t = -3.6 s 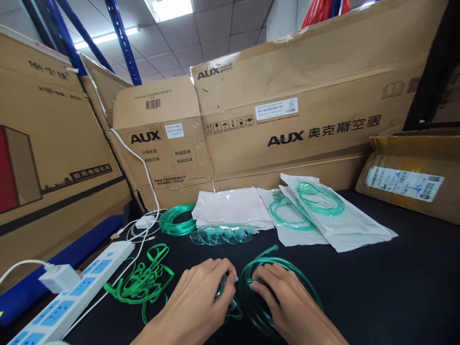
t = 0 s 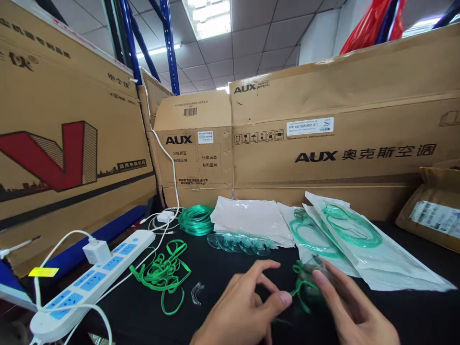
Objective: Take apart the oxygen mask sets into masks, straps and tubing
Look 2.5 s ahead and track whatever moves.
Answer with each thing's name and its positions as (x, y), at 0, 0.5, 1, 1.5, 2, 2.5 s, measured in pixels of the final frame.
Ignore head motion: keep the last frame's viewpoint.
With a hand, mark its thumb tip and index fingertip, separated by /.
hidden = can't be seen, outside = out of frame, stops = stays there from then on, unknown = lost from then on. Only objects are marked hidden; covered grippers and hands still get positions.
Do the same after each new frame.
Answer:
clear green oxygen mask: (313, 279) (308, 284) (307, 291) (311, 290) (302, 291) (313, 299)
green elastic strap: (302, 287) (280, 274) (281, 269) (284, 276) (280, 277) (278, 272)
left hand: (285, 294)/(282, 270) (293, 304)/(298, 289) (284, 301)/(292, 302) (281, 302)/(286, 284) (268, 285)/(276, 299) (255, 278)/(266, 278)
right hand: (315, 269)/(316, 258) (309, 281)/(305, 265) (296, 292)/(293, 275) (297, 288)/(298, 277) (291, 293)/(287, 279) (305, 292)/(300, 279)

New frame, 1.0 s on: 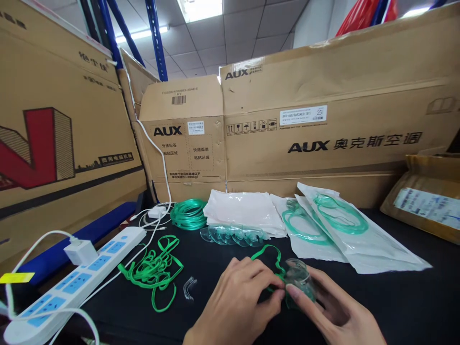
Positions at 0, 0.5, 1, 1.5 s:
left hand: (276, 291)/(284, 292) (274, 292)/(279, 275) (260, 277)/(268, 290) (248, 271)/(258, 270)
right hand: (288, 283)/(285, 266) (289, 279)/(290, 268) (283, 285)/(279, 270) (297, 282)/(292, 269)

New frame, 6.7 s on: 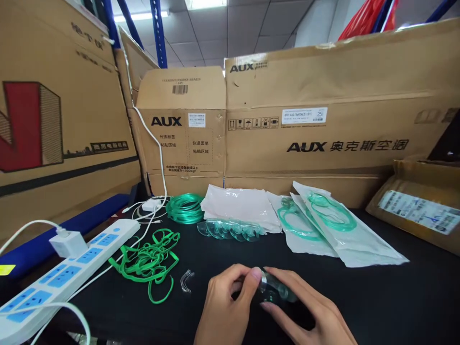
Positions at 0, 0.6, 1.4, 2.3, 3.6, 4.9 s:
clear green oxygen mask: (275, 287) (277, 296) (276, 286) (278, 291) (281, 291) (281, 296)
metal nose clip: (263, 282) (265, 293) (263, 281) (266, 286) (268, 283) (266, 297)
left hand: (257, 269)/(263, 289) (258, 272)/(259, 310) (263, 276)/(264, 280) (261, 283)/(258, 278) (261, 290)/(267, 297) (265, 306)/(274, 285)
right hand: (266, 299)/(263, 272) (269, 299)/(269, 292) (269, 286)/(261, 261) (267, 288)/(260, 269) (270, 287)/(260, 271) (274, 299)/(268, 277)

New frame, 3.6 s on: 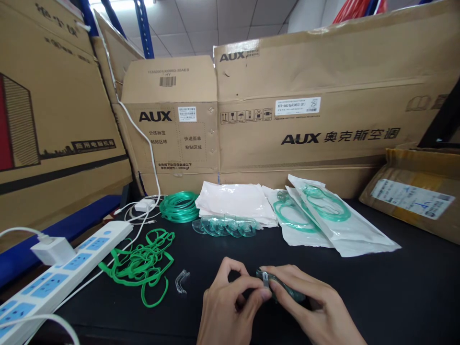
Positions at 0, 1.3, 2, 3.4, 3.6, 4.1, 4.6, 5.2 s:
clear green oxygen mask: (279, 286) (279, 290) (292, 278) (272, 286) (280, 246) (262, 222) (249, 227) (255, 226)
metal nose clip: (265, 279) (264, 292) (269, 269) (182, 279) (181, 286) stops
left hand: (259, 285)/(265, 291) (263, 300)/(272, 279) (271, 278)/(275, 262) (195, 280)/(202, 260) (230, 244)/(233, 233) (240, 227)/(245, 219) (237, 226)/(242, 219) (236, 225)/(242, 216)
right hand: (268, 282)/(257, 266) (272, 293)/(266, 272) (283, 277)/(278, 262) (270, 291)/(263, 272) (279, 248)/(272, 232) (261, 218)/(261, 213) (254, 223)/(254, 220) (262, 214)/(260, 204)

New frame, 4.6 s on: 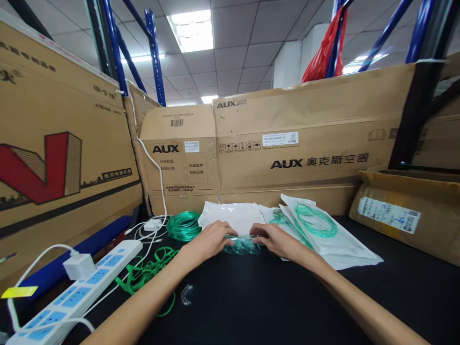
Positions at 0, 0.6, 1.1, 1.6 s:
left hand: (234, 242)/(239, 236) (234, 241)/(239, 233) (265, 265)/(267, 257) (293, 282)/(294, 262)
right hand: (249, 239)/(249, 236) (256, 231)/(254, 222) (299, 222)/(302, 215) (302, 220)/(299, 215)

